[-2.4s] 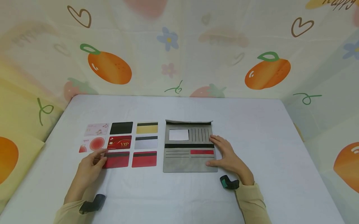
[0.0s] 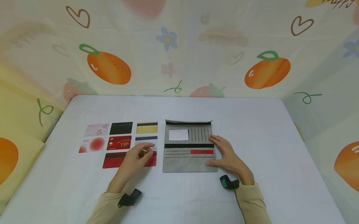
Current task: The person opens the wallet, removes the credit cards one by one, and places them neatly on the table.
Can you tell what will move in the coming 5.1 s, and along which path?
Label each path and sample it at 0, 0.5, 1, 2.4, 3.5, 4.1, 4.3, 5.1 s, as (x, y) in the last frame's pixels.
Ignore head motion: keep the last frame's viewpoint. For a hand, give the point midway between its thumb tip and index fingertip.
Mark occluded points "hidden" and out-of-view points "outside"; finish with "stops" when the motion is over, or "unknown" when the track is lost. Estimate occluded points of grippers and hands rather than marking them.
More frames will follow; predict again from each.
left hand: (151, 149) (163, 151) (176, 151) (191, 153) (191, 151) (192, 148) (192, 148) (192, 145)

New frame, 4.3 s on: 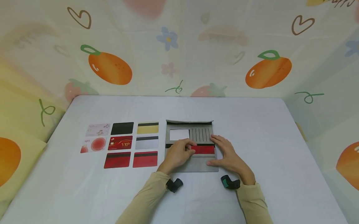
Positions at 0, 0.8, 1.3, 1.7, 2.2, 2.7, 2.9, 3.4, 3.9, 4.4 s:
red card with black magnetic stripe: (203, 150) (203, 148) (198, 144) (192, 145) (183, 145) (171, 144) (165, 144) (147, 146) (124, 147) (106, 152)
left hand: (193, 148) (193, 145) (188, 141) (181, 140) (172, 140) (160, 140) (154, 141) (135, 141) (112, 140) (94, 144)

